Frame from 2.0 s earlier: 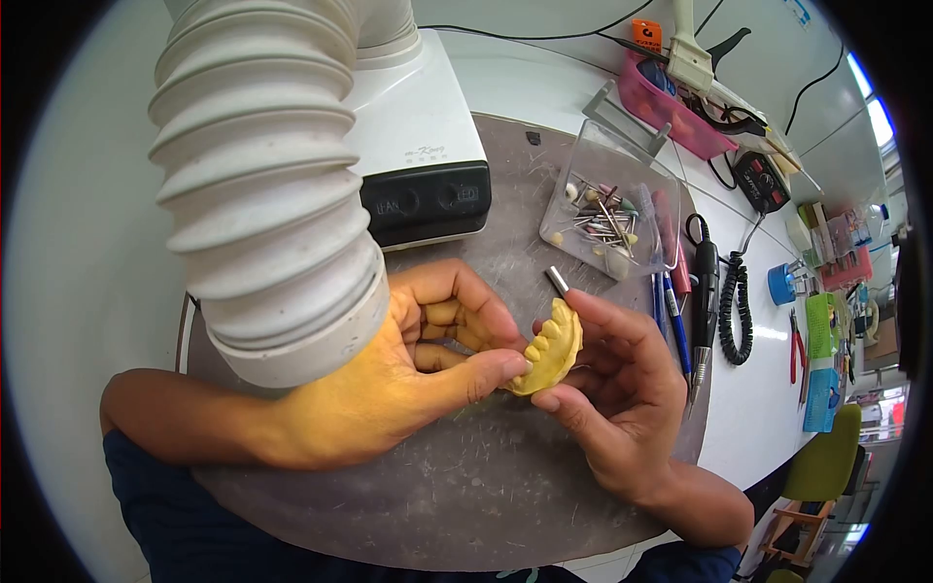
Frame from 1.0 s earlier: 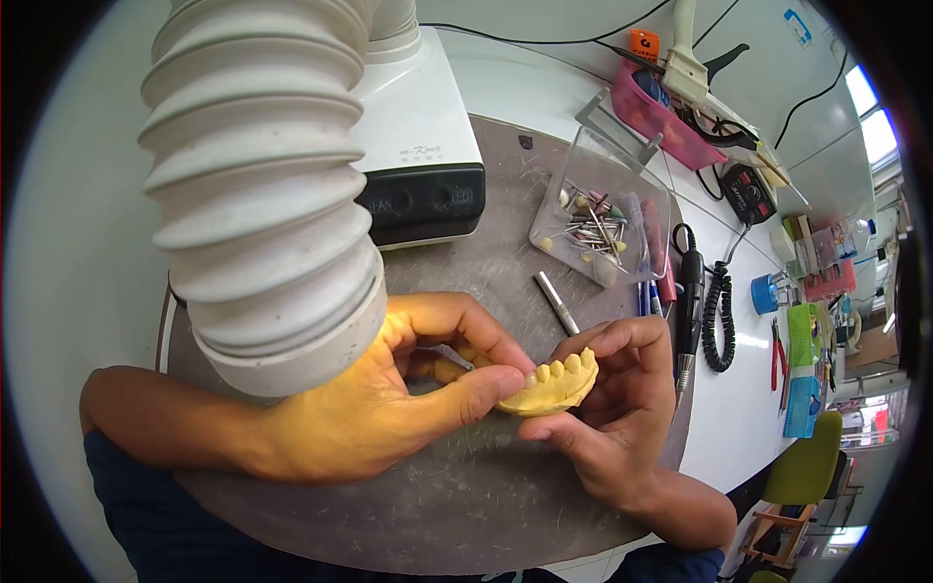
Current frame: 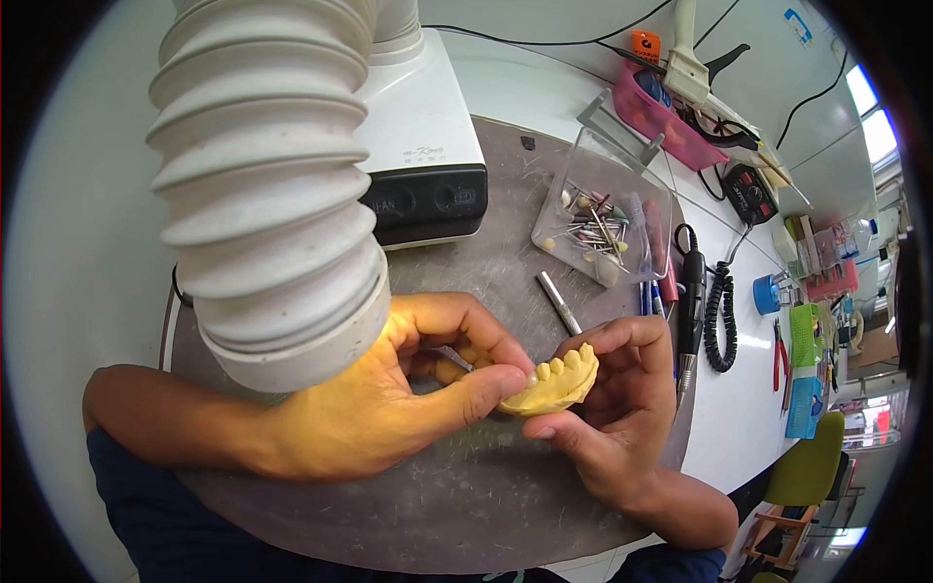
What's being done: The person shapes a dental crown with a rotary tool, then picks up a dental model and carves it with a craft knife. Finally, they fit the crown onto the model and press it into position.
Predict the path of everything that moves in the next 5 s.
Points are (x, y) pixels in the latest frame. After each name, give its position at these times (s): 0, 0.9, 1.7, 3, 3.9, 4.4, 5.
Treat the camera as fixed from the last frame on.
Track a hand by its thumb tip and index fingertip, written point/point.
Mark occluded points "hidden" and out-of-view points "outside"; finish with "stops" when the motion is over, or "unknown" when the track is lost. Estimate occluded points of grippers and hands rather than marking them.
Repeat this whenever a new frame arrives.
yellow dental model: (555, 385) (551, 366) (546, 365) (559, 388) (529, 376) stops
right hand: (525, 432)/(596, 339) (529, 405)/(583, 315) (543, 400)/(597, 339) (536, 428)/(582, 384) (536, 416)/(572, 343) (535, 411)/(551, 354) (544, 401)/(550, 356)

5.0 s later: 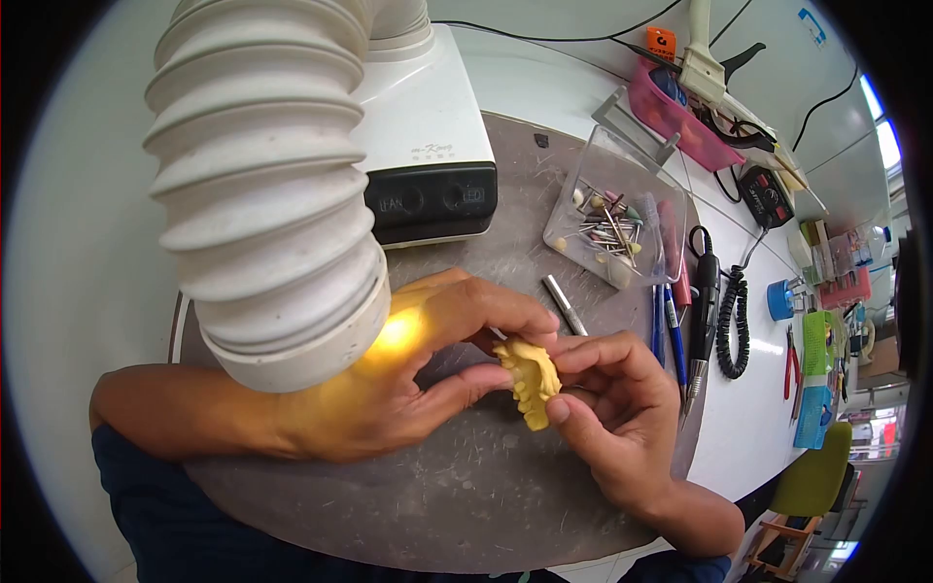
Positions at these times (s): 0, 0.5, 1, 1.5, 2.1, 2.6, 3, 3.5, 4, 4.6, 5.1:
yellow dental model: (531, 379) (530, 381) (529, 382) (528, 384) (527, 389) (526, 390) (528, 390) (525, 390) (529, 391) (541, 386) (551, 386)
left hand: (498, 380)/(537, 315) (508, 376)/(523, 310) (503, 377)/(517, 319) (503, 382)/(518, 325) (502, 380)/(515, 338) (502, 380)/(517, 346) (503, 383)/(514, 346) (507, 395)/(545, 347) (509, 391)/(550, 355) (517, 387)/(549, 336) (516, 400)/(525, 373)
right hand: (549, 404)/(558, 358) (537, 414)/(546, 338) unknown

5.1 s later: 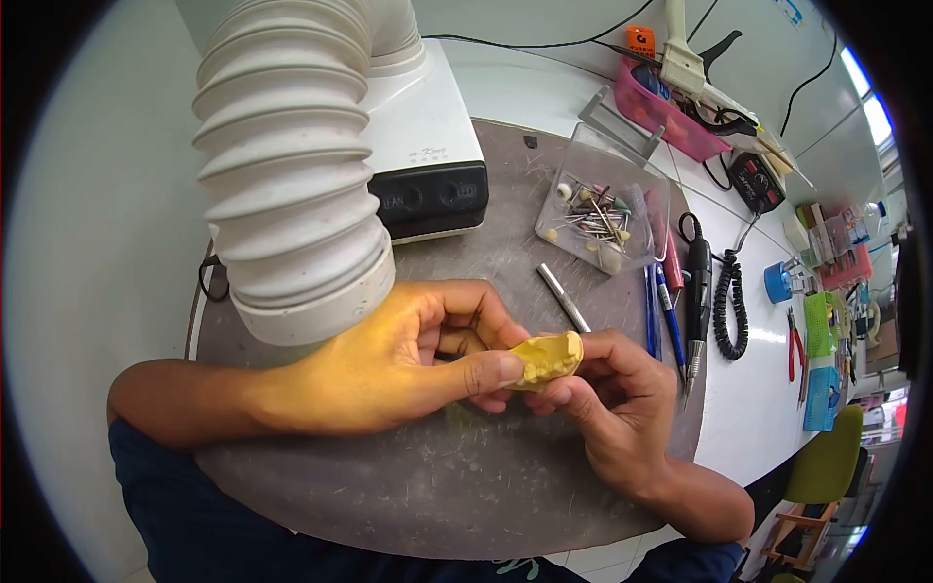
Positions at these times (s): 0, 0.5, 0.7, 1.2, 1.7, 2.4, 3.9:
yellow dental model: (545, 359) (538, 376) (540, 375) (542, 361) stops
small white dental crown: hidden (522, 390) (521, 387) (525, 371) (527, 366) stops
left hand: (512, 370)/(521, 348) (519, 371)/(521, 374) (521, 371)/(522, 370) (516, 355)/(522, 354) (516, 346)/(526, 352) (516, 328)/(516, 330) (519, 351)/(514, 344)
right hand: (543, 388)/(546, 337) (551, 385)/(550, 369) (550, 387)/(550, 363) (523, 399)/(560, 294) (530, 395)/(567, 291) (529, 393)/(569, 301) (523, 396)/(565, 308)

